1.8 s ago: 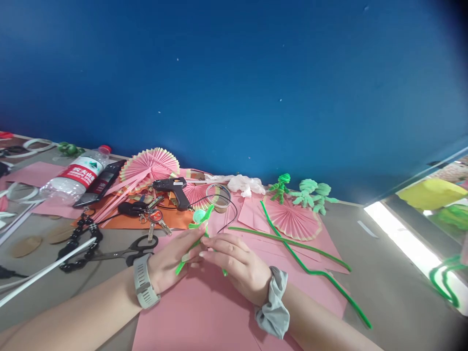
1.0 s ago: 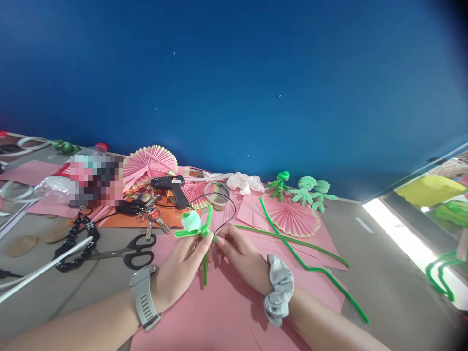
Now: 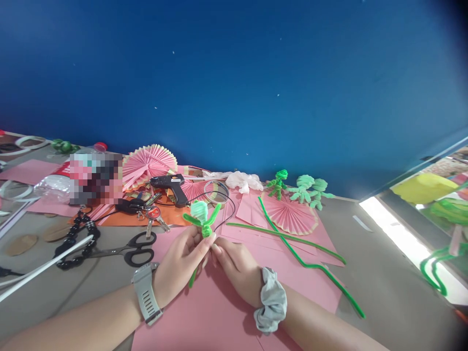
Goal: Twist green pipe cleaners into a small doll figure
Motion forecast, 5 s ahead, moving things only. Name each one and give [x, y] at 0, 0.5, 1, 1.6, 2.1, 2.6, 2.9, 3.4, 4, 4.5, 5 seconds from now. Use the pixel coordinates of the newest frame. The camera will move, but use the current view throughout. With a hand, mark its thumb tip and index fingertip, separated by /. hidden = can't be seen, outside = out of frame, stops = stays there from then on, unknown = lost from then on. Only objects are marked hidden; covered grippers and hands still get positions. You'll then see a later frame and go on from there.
green pipe cleaner doll with pale head: [206, 229] [209, 229] [206, 229] [199, 226] [200, 234] [199, 233] [199, 236] [196, 236] [196, 234] [196, 224] [207, 229]
long dark green pipe cleaner: [288, 237] [288, 237] [288, 237] [288, 237] [288, 237] [288, 237] [288, 237] [288, 237] [288, 237] [289, 240] [278, 256]
left hand: [213, 239]/[206, 248] [212, 234]/[214, 241] [213, 234]/[209, 251] [208, 228]/[209, 240] [210, 231]/[215, 229] [209, 231]/[210, 227] [207, 235]/[215, 234] [204, 242]/[215, 237] [211, 233]/[218, 243] [210, 229]/[209, 246] [214, 236]/[213, 254]
right hand: [214, 246]/[215, 264] [214, 247]/[216, 260] [217, 241]/[219, 256] [219, 255]/[207, 256] [213, 241]/[219, 246] [211, 244]/[215, 245] [214, 243]/[218, 251] [209, 255]/[216, 269] [257, 226]/[246, 222] [238, 234]/[236, 235] [221, 244]/[221, 252]

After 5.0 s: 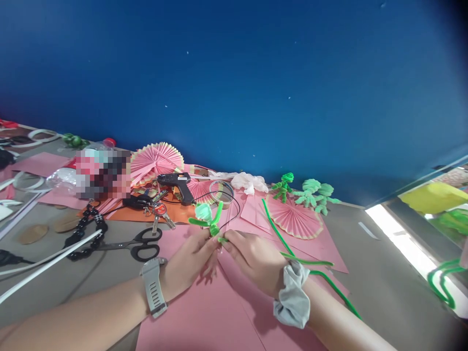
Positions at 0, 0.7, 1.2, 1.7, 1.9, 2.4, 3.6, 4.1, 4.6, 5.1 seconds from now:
green pipe cleaner doll with pale head: [213, 228] [216, 229] [218, 228] [221, 229] [222, 230] [216, 223] [224, 228] [218, 228] [221, 231] [209, 218]
long dark green pipe cleaner: [288, 257] [282, 259] [328, 269] [296, 248] [292, 248] [286, 250] [245, 222] [242, 233] [240, 243] [288, 273]
left hand: [220, 235]/[218, 252] [218, 238]/[220, 254] [221, 239]/[219, 257] [222, 241]/[222, 257] [222, 242]/[223, 259] [221, 233]/[222, 251] [226, 241]/[231, 257] [220, 243]/[223, 258] [224, 244]/[226, 262] [216, 230]/[220, 244]
right hand: [227, 243]/[227, 251] [224, 250]/[219, 247] [234, 238]/[223, 236] [233, 240]/[232, 248] [233, 237]/[231, 244] [233, 239]/[223, 233] [243, 224]/[231, 222] [233, 244]/[222, 244] [234, 241]/[227, 245] [227, 254]/[221, 251]

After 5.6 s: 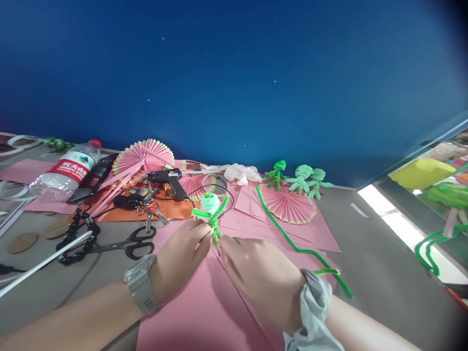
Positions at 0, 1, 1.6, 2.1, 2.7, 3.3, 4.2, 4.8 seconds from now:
green pipe cleaner doll with pale head: [213, 221] [211, 221] [208, 214] [213, 221] [203, 212] [212, 218] [217, 224] [199, 212]
long dark green pipe cleaner: [322, 271] [290, 275] hidden hidden [288, 269] [228, 224] [229, 234] [214, 223]
left hand: [208, 232]/[206, 248] [208, 231]/[206, 248] [207, 224]/[218, 239] [211, 233]/[209, 249] [207, 224]/[209, 242] [209, 224]/[215, 243] [215, 233]/[219, 253] [203, 222]/[209, 237]
right hand: [227, 253]/[226, 259] [225, 257]/[218, 257] [231, 227]/[228, 241] [235, 254]/[233, 261] [222, 250]/[219, 255] [241, 221]/[238, 238] [234, 224]/[237, 240] [217, 235]/[213, 244]

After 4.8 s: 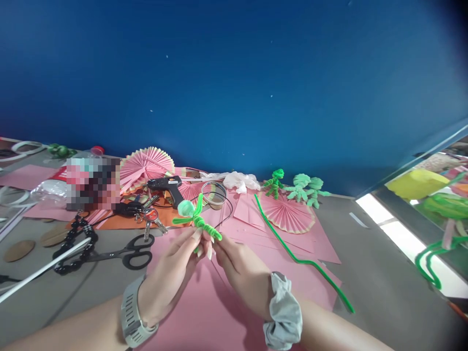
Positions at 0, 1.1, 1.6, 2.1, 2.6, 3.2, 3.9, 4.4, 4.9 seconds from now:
green pipe cleaner doll with pale head: [198, 221] [206, 224] [199, 227] [193, 227] [196, 236] [196, 230] [198, 236] [222, 332] [217, 269]
long dark green pipe cleaner: [213, 232] [216, 245] [220, 246] [213, 236] hidden hidden hidden hidden hidden
left hand: [201, 231]/[207, 247] [209, 234]/[211, 251] [213, 235]/[210, 252] [209, 234]/[207, 248] [199, 242]/[211, 244] [212, 238]/[209, 247] [226, 295]/[226, 243] [223, 340]/outside [223, 259]/[231, 271]
right hand: [215, 244]/[212, 253] [228, 249]/[222, 255] [230, 239]/[227, 246] [220, 251]/[211, 247] [223, 254]/[216, 258] [215, 252]/[214, 257] [234, 246]/[236, 266] [244, 304]/[242, 326] [234, 245]/[234, 259]

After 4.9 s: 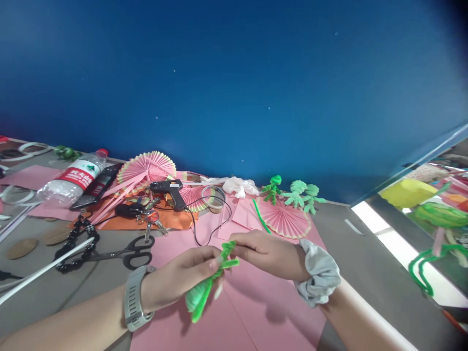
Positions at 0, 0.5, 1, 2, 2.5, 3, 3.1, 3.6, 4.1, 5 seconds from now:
green pipe cleaner doll with pale head: [216, 270] [218, 277] [217, 276] [209, 268] [209, 300] [222, 292] [216, 272] [202, 296] [203, 257] [209, 267]
left hand: [222, 260]/[229, 272] [226, 268]/[225, 269] [225, 265]/[220, 269] [219, 255]/[213, 265] [212, 295]/[211, 311] [225, 283]/[223, 304] [219, 260]/[218, 278] [203, 286]/[193, 304] [215, 245]/[213, 261] [218, 253]/[211, 272]
right hand: [232, 247]/[232, 261] [230, 244]/[224, 255] [231, 241]/[228, 252] [243, 257]/[242, 263] [229, 282]/[233, 292] [220, 260]/[229, 273] [221, 247]/[224, 263] [228, 287]/[226, 294] [223, 246]/[225, 257] [217, 248]/[220, 263]

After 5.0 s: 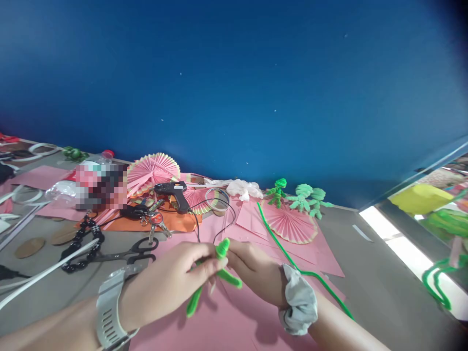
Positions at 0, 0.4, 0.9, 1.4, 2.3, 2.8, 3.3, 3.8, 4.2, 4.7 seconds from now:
green pipe cleaner doll with pale head: [214, 270] [210, 267] [208, 326] [217, 297] [210, 263] [205, 268] [217, 275] [213, 248] [215, 243] [218, 257]
left hand: [224, 256]/[215, 275] [211, 258]/[199, 274] [205, 301]/[198, 314] [226, 297]/[238, 308] [211, 253]/[202, 272] [207, 262]/[219, 280] [214, 266]/[217, 277] [212, 245]/[216, 245] [205, 239]/[209, 245] [209, 250]/[211, 258]
right hand: [222, 250]/[225, 266] [235, 277]/[229, 282] [208, 310]/[215, 318] [216, 259]/[228, 284] [225, 260]/[215, 263] [233, 255]/[227, 264] [221, 256]/[221, 266] [224, 245]/[222, 257] [229, 236]/[218, 255] [221, 247]/[218, 257]

